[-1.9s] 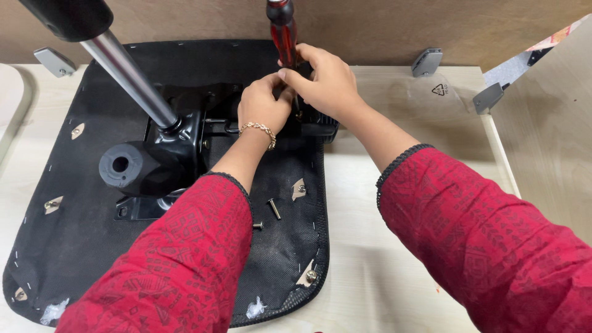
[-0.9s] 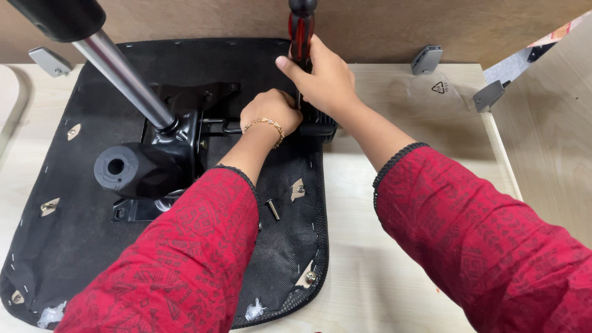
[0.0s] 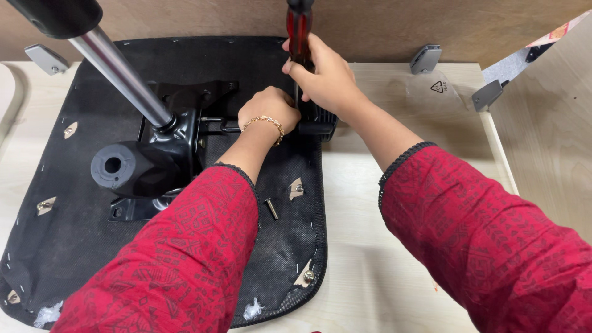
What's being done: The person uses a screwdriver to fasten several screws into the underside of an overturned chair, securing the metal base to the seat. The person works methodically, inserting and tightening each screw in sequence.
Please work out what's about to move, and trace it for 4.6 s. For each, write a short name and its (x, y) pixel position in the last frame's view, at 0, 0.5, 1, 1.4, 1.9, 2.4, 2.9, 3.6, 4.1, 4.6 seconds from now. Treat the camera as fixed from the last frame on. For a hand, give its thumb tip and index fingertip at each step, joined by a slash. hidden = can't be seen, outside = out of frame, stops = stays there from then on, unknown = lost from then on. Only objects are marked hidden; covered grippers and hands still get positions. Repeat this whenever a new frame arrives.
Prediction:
red and black screwdriver: (299, 42) (308, 44) (297, 44) (300, 42) (285, 41) (308, 49) (293, 43) (302, 45) (299, 42) (325, 59)
left hand: (293, 114)/(294, 109) (302, 110)/(294, 105) (297, 114)/(295, 107) (298, 113)/(294, 106) (300, 115)/(293, 109) (299, 110)/(294, 104) (297, 106)/(294, 105) (298, 105)/(296, 102) (289, 104)/(289, 89) (228, 186)/(240, 175)
right hand: (286, 66)/(290, 49) (284, 65)/(290, 45) (277, 76)/(295, 52) (295, 67)/(290, 42) (281, 69)/(291, 52) (283, 71)/(294, 49) (278, 71)/(293, 61) (287, 71)/(283, 46) (277, 69)/(298, 59) (288, 70)/(316, 80)

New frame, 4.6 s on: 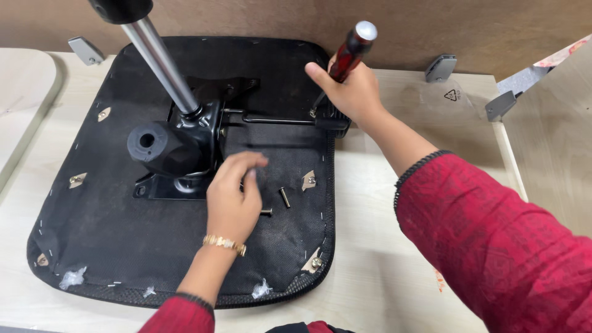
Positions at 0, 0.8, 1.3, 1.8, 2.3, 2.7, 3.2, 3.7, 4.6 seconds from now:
red and black screwdriver: (344, 63) (408, 198) (389, 200) (362, 202) (362, 216) (357, 217) (361, 214) (333, 175) (283, 183)
metal screw: hidden hidden (204, 208) (231, 221) (222, 200) (232, 196) stops
left hand: (248, 171)/(260, 163) (235, 223)/(242, 215) (202, 213)/(202, 200) (234, 225)/(232, 219) (225, 204)/(225, 196) (231, 194)/(235, 189) (231, 192)/(232, 185) (232, 197)/(229, 189) (233, 198)/(223, 195)
right hand: (309, 71)/(334, 82) (374, 176)/(359, 188) (357, 177)/(346, 194) (330, 177)/(321, 191) (332, 186)/(325, 196) (326, 188)/(321, 196) (320, 190)/(319, 197) (305, 181)/(306, 173) (250, 191)/(256, 176)

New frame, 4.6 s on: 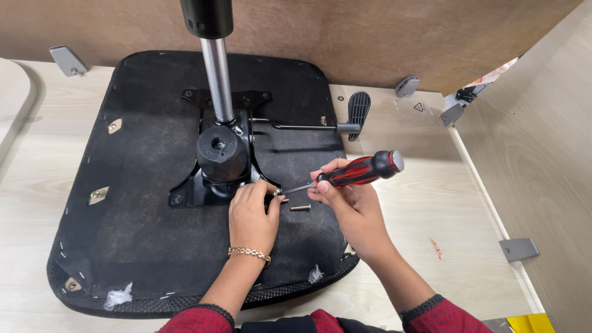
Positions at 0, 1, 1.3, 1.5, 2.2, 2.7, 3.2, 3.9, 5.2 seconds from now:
red and black screwdriver: (352, 173) (325, 175) (314, 145) (301, 134) (300, 131) (305, 137) (304, 144) (298, 142) (299, 145)
right hand: (322, 182)/(322, 170) (297, 189)/(306, 170) (285, 155)/(286, 136) (285, 158)/(283, 131) (286, 154)/(286, 126) (278, 159)/(287, 132) (270, 164)/(291, 144) (272, 167)/(283, 143) (268, 168)/(285, 150)

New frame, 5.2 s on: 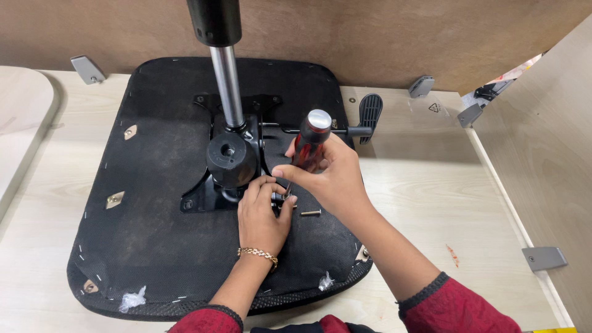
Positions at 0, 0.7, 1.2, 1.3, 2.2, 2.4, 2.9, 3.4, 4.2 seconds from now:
left hand: (292, 200)/(282, 190) (277, 176)/(279, 156) (328, 162)/(303, 135) (331, 167)/(310, 145) (318, 164)/(297, 139) (318, 164)/(296, 147) (326, 158)/(299, 141) (316, 161)/(298, 134) (316, 165)/(299, 142)
right hand: (277, 173)/(294, 155) (283, 170)/(298, 143) (291, 176)/(295, 155) (291, 173)/(299, 153) (295, 176)/(295, 149) (299, 174)/(296, 152) (290, 174)/(299, 151) (294, 174)/(288, 148) (290, 180)/(288, 158)

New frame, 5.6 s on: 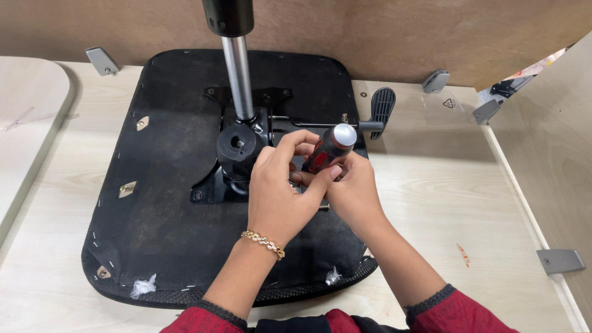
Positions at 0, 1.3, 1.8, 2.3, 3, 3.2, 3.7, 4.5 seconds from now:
red and black screwdriver: (324, 155) (326, 145) (312, 147) (306, 149) (310, 143) (305, 148) (322, 152) (319, 138)
left hand: (336, 173)/(317, 146) (334, 157)/(320, 135) (328, 159)/(308, 135) (327, 158)/(303, 129) (335, 158)/(304, 138) (332, 154)/(305, 140) (333, 164)/(318, 146) (329, 157)/(310, 131)
right hand: (305, 175)/(312, 163) (307, 167)/(303, 151) (298, 172)/(297, 159) (298, 172)/(295, 154) (304, 174)/(307, 153) (297, 170)/(310, 160) (300, 172)/(309, 156) (306, 169)/(301, 153)

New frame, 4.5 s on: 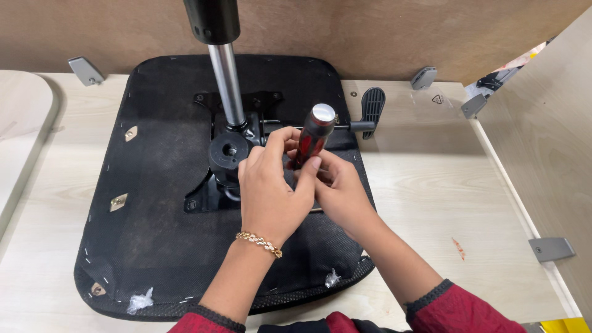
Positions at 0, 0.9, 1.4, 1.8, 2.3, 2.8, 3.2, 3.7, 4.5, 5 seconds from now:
red and black screwdriver: (311, 142) (305, 156) (309, 141) (300, 140) (292, 131) (283, 136) (286, 135) (296, 134) (282, 148) (286, 154)
left hand: (321, 162)/(301, 137) (325, 167)/(301, 151) (315, 159)/(305, 136) (301, 135)/(300, 122) (305, 139)/(290, 119) (299, 139)/(290, 120) (299, 141)/(291, 117) (289, 140)/(289, 110) (281, 208)/(282, 194) (283, 213)/(278, 204)
right hand: (300, 174)/(293, 158) (294, 179)/(287, 159) (302, 170)/(298, 156) (295, 167)/(293, 143) (287, 163)/(285, 136) (276, 168)/(277, 144) (280, 166)/(278, 140) (288, 166)/(285, 145) (271, 174)/(283, 154) (274, 174)/(282, 155)

